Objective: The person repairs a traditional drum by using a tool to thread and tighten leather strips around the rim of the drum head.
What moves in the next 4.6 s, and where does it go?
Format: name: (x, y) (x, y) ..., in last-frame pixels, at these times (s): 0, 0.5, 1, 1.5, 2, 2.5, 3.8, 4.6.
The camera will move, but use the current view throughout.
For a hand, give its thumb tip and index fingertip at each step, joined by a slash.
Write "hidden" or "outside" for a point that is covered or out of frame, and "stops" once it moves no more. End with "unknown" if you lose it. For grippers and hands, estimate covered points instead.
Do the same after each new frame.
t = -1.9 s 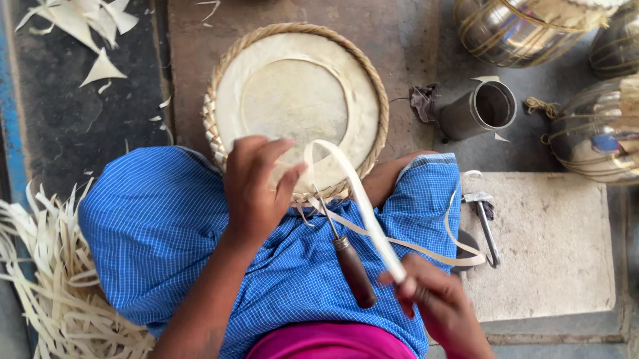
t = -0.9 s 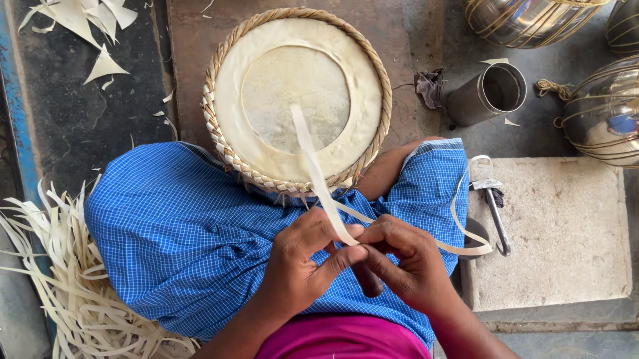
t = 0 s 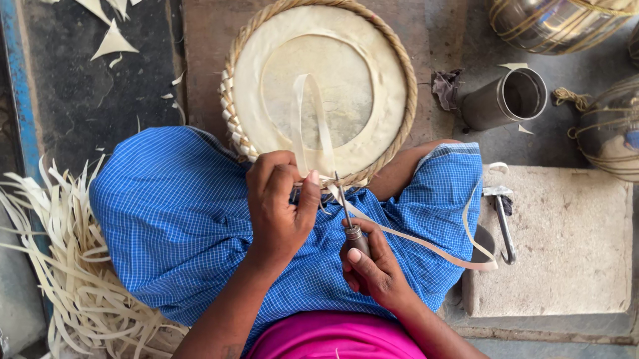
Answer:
steel drum with cream hide head and partly braided rim: (318, 95) (306, 94) (307, 94) (305, 91) (307, 92) (313, 79) (309, 60) (322, 70)
awl with dark wooden handle: (354, 237) (352, 237) (352, 236) (354, 236) (378, 243) (386, 293) stops
long cream leather strip: (300, 110) (310, 108) (307, 109) (322, 108) (333, 116) (340, 101) (353, 198) (338, 193)
left hand: (317, 175)/(304, 179) (323, 176)/(311, 179) (325, 173)/(312, 180) (330, 176)/(321, 174) (339, 184)/(329, 178) (333, 181)/(329, 174) (326, 168)/(316, 166) (324, 189)/(320, 167)
right hand: (352, 252)/(345, 224) (350, 251)/(343, 222) (349, 250)/(342, 222) (348, 250)/(340, 222) (374, 255)/(371, 225) (368, 266)/(369, 246) (402, 243)/(421, 259) (339, 199)/(350, 202)

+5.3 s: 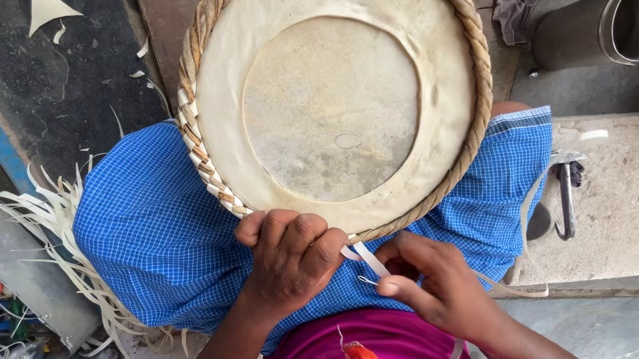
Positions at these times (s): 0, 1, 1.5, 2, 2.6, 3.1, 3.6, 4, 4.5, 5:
steel drum with cream hide head and partly braided rim: (332, 110) (323, 142) (348, 106) (334, 155) (331, 105) (335, 172) (316, 172) (301, 172) (297, 176) (278, 164)
awl with dark wooden handle: (371, 282) (371, 282) (371, 282) (371, 282) outside (474, 309) (436, 289) (432, 295) (425, 263) (406, 334)
long cream leather strip: (371, 261) outside (344, 13) stops
long cream leather strip: (504, 289) (520, 325) hidden hidden hidden hidden hidden hidden hidden hidden
left hand: (340, 239)/(343, 238) (367, 265)/(352, 252) (401, 272)/(373, 259) (415, 157)/(368, 135) (394, 117)/(388, 98) (376, 149)/(357, 122) (413, 196)/(349, 122) (412, 198)/(338, 130) (402, 181)/(330, 123) (401, 186)/(318, 130)
right hand: (382, 285)/(383, 270) outside/(574, 294) (466, 121)/(438, 96) (435, 297)/(423, 290) (459, 347)/(424, 305) (467, 303)/(488, 253) (442, 275)/(460, 223) (452, 272)/(467, 224) (453, 254)/(454, 197) (469, 276)/(459, 218)

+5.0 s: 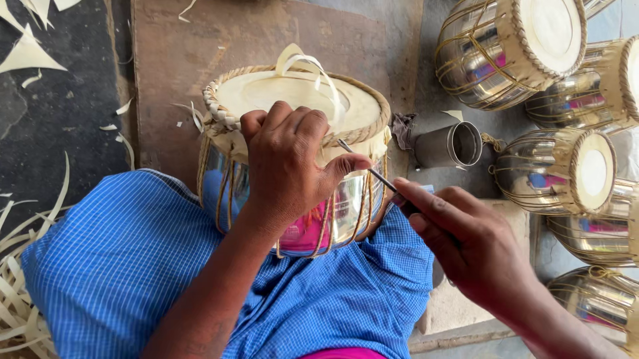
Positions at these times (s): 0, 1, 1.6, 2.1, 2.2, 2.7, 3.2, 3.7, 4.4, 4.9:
steel drum with cream hide head and partly braided rim: (295, 158) (284, 161) (294, 161) (304, 166) (310, 166) (330, 176) (328, 171) (331, 169) (350, 188) (371, 200)
awl with dark wooden handle: (402, 199) (373, 208) (372, 200) (356, 231) (352, 241) (374, 293) stops
long cream leather strip: (321, 75) (321, 75) (321, 75) (321, 75) (321, 75) (327, 184) (347, 247) (424, 310) (298, 205) (388, 122)
left hand: (376, 164)/(322, 138) (365, 163)/(319, 143) (348, 145)/(326, 141) (362, 195)/(345, 184) (366, 213)/(351, 206) (354, 246)/(360, 239) (350, 240)/(362, 235) (355, 237)/(365, 216) (371, 243)/(366, 221) (402, 284)/(384, 232)
right hand: (420, 226)/(409, 185) (389, 224)/(388, 188) (383, 215)/(372, 173) (340, 236)/(358, 208) (335, 247)/(356, 221) (360, 236)/(340, 248) (382, 295)/(379, 286) (449, 350)/(438, 341) (355, 266)/(355, 253) (413, 253)/(407, 242)

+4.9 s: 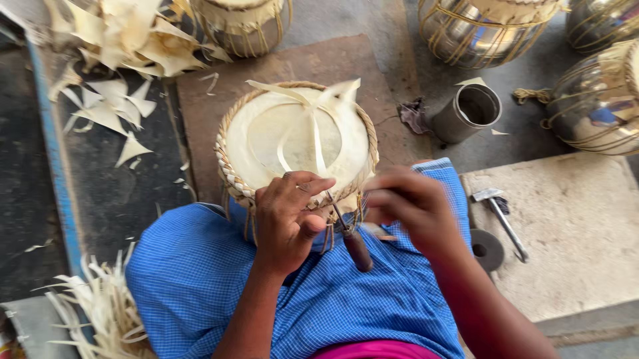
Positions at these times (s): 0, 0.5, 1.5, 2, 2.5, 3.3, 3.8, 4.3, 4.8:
steel drum with cream hide head and partly braided rim: (297, 157) (291, 154) (294, 148) (288, 152) (288, 154) (281, 150) (276, 140) (290, 134) (288, 143)
awl with dark wooden handle: (351, 237) (351, 237) (349, 229) (339, 242) (337, 242) (330, 236) (337, 229) (369, 189) (423, 265)
long cream leather strip: (324, 105) (259, 164) (253, 140) (257, 142) (257, 144) (251, 144) (251, 131) (276, 68) (357, 176)
left hand: (328, 209)/(328, 184) (321, 197)/(327, 184) (321, 189)/(319, 187) (321, 188)/(314, 186) (322, 188)/(315, 189) (325, 190)/(318, 187) (324, 180)/(310, 166) (358, 141)/(353, 133) (330, 137)/(326, 136)
right hand: (373, 200)/(367, 193) (361, 228)/(357, 218) (339, 254)/(353, 226) (336, 269)/(338, 244) (335, 268)/(336, 243) (350, 193)/(354, 190) (338, 230)/(328, 217) (363, 207)/(366, 194) (413, 280)/(414, 259)

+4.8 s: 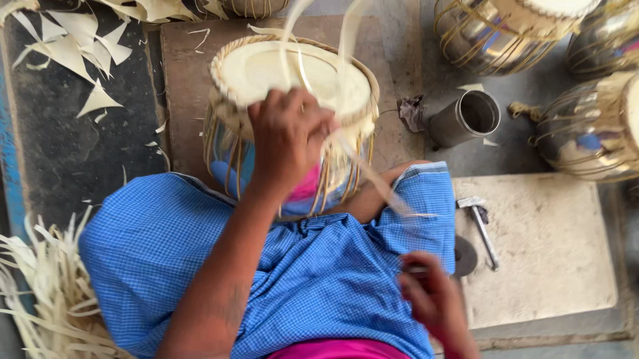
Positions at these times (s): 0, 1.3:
awl with dark wooden handle: (417, 269) (373, 293)
long cream leather strip: (359, 165) (360, 230)
left hand: (340, 121)/(336, 118) (331, 190)/(342, 177)
right hand: (403, 280)/(407, 260) (375, 308)/(371, 292)

